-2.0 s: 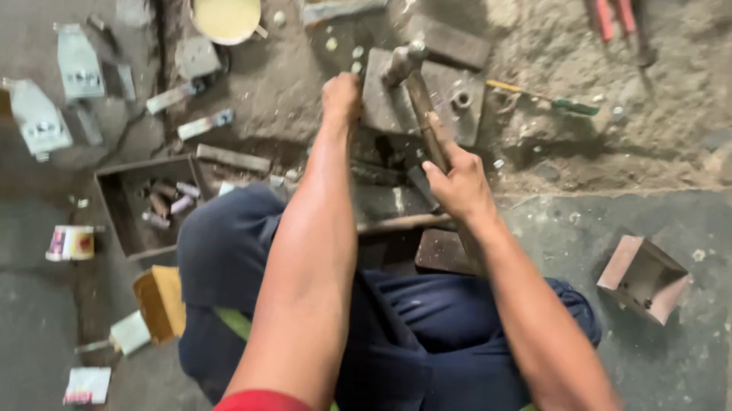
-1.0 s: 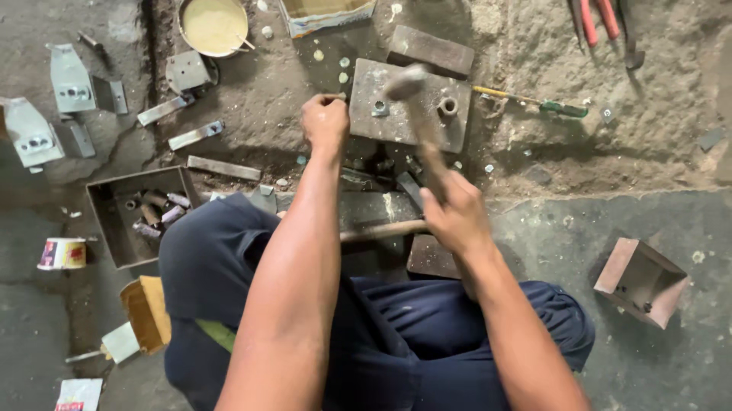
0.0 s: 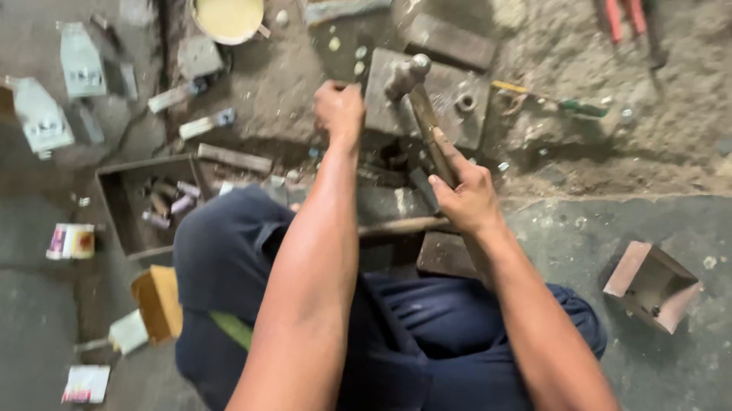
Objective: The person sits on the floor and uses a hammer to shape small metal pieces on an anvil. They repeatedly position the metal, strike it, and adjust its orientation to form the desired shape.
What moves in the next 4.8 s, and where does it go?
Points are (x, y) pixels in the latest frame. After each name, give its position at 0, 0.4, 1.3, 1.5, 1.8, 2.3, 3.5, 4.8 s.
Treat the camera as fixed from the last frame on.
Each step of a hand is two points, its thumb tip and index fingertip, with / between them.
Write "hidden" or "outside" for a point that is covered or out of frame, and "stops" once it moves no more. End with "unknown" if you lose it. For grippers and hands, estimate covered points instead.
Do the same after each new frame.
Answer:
large ball-peen hammer with wooden handle: (440, 154) (448, 167) (471, 174) (456, 170) (439, 161) (570, 178) (547, 194) (547, 194)
left hand: (353, 88)/(351, 87) (369, 79)/(353, 68) (365, 100)/(361, 83) (361, 94)/(345, 81) (351, 90)/(342, 76) (364, 85)/(354, 80) unknown
right hand: (437, 175)/(444, 121) (438, 185)/(451, 134) (459, 187)/(480, 134) (448, 197)/(460, 146) (433, 192)/(432, 157) (553, 177)/(603, 146) (458, 164)/(464, 148) (476, 180)/(462, 167)

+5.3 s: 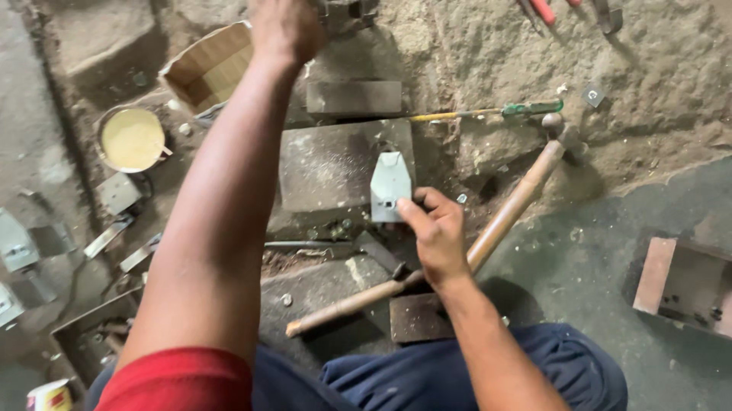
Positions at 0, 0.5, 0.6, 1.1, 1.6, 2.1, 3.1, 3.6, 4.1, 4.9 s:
bent metal bracket with center hole: hidden hidden (308, 14) (273, 123) (207, 178) (220, 148) (300, 162) (346, 171) (285, 137) (289, 119)
tapered metal plate with holes: (390, 187) (383, 193) (381, 192) (384, 202) (378, 196) (384, 193) (413, 165) (451, 191) (447, 189) (441, 185)
right hand: (402, 204)/(393, 203) (393, 205)/(387, 201) (393, 205)/(387, 200) (394, 208)/(390, 204) (390, 203)/(386, 199) (394, 201)/(390, 198) (421, 184)/(414, 179) (459, 193)/(457, 193) (429, 139)/(451, 105) (333, 155)/(369, 150)

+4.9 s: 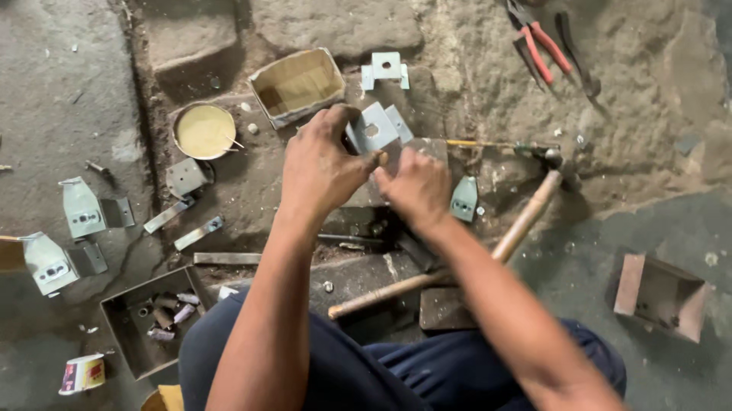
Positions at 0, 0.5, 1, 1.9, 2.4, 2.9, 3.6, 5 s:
smaller hammer with worn wooden handle: (389, 292) (389, 292) (395, 291) (428, 201) (500, 230) (497, 229) (405, 213) (440, 281)
bent metal bracket with center hole: (376, 129) (384, 172) (375, 165) (369, 170) (386, 162) (355, 167) (349, 160) (409, 164)
rectangular steel bar: (389, 126) (389, 126) (389, 126) (389, 126) (389, 126) (351, 148) (349, 150) (379, 176)
left hand: (379, 152)/(355, 118) (387, 174)/(352, 152) (378, 163)/(348, 171) (362, 163)/(352, 170) (361, 172)/(382, 140) (378, 167)/(333, 164) (350, 145)/(331, 159) (393, 123)/(380, 118)
right hand: (380, 164)/(408, 164) (513, 207)/(545, 209) (402, 294)/(414, 273) (417, 198)/(430, 150) (486, 222)/(505, 183) (484, 215)/(502, 182) (390, 209)/(411, 163) (461, 221)/(471, 200)

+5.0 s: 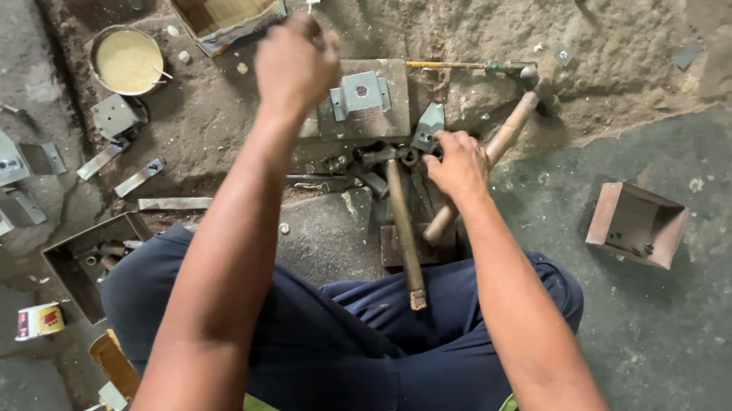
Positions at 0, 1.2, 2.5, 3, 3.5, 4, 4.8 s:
smaller hammer with worn wooden handle: (404, 223) (404, 223) (404, 223) (404, 223) (404, 223) (401, 210) (307, 92)
bent metal bracket with center hole: (360, 94) (366, 91) (368, 102) (368, 102) (375, 96) (246, 48) (261, 38)
rectangular steel bar: (305, 105) (280, 86) stops
left hand: (335, 43)/(322, 39) (358, 82)/(360, 50) (324, 39)/(310, 30) (327, 44)/(319, 26) (362, 97)/(359, 78) (256, 58)/(268, 80) (268, 46)/(280, 73)
right hand: (429, 158)/(439, 134) (444, 143)/(453, 128) (443, 140)/(451, 126) (441, 140)/(449, 125) (440, 140)/(447, 126) (378, 199)/(389, 184) (316, 94)/(293, 31)

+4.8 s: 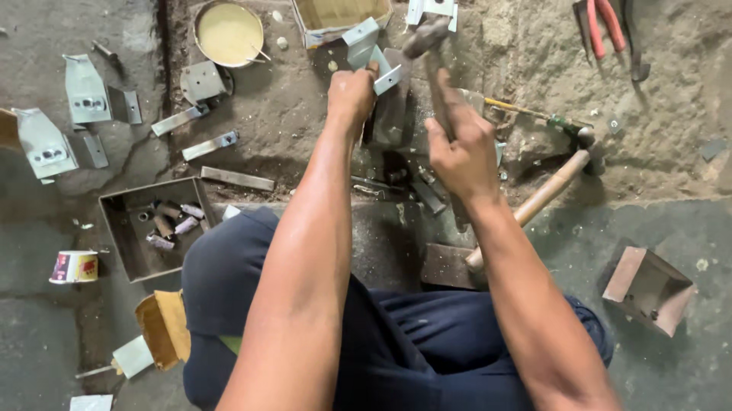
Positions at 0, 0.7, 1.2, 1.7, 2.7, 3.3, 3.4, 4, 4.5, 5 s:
smaller hammer with worn wooden handle: (446, 126) (446, 132) (551, 212) (559, 208) (552, 206) (549, 207) (549, 206) (544, 208) (442, 175) (434, 165)
bent metal bracket with center hole: (372, 55) (374, 58) (472, 121) (453, 128) (453, 128) (457, 129) (457, 128) (390, 131) (381, 125) (379, 124)
left hand: (375, 64)/(373, 88) (374, 62)/(367, 80) (447, 116)/(466, 81) (418, 83)/(441, 59) (447, 139)/(461, 88) (442, 151)/(460, 107) (441, 151)/(461, 105) (386, 126)/(378, 134) (367, 122)/(363, 130) (366, 122)/(368, 131)
right hand: (432, 124)/(448, 69) (428, 127)/(436, 79) (544, 198)/(577, 167) (559, 189)/(588, 161) (553, 186)/(577, 159) (550, 184)/(573, 160) (550, 185)/(573, 160) (529, 193)/(563, 157) (435, 166)/(446, 109) (428, 162)/(442, 113)

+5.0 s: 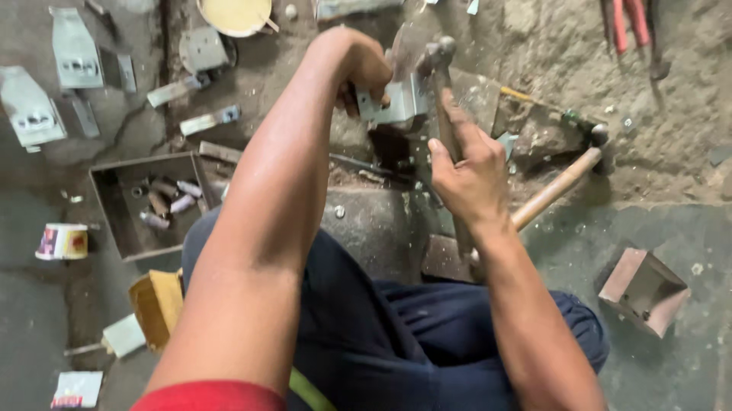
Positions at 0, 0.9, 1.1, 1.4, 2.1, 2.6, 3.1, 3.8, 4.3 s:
smaller hammer with worn wooden handle: (452, 143) (452, 159) (453, 152) (459, 162) (556, 224) (544, 224) (538, 223) (541, 221) (534, 221)
bent metal bracket with center hole: (391, 100) (387, 104) (394, 102) (395, 118) (483, 108) (472, 113) (470, 111) (463, 108) (470, 101)
left hand: (378, 97)/(378, 107) (379, 109)/(375, 113) (378, 112)/(375, 116) (376, 112)/(373, 115) (448, 130)/(470, 90) (474, 97)/(492, 36) (443, 120)/(458, 90) (434, 134)/(449, 84) (454, 102)/(442, 89)
right hand: (443, 140)/(463, 88) (438, 160)/(451, 110) (439, 151)/(453, 104) (445, 158)/(464, 109) (556, 207)/(588, 176) (547, 206)/(573, 176) (539, 205)/(564, 175) (542, 203)/(567, 172) (536, 199)/(562, 170)

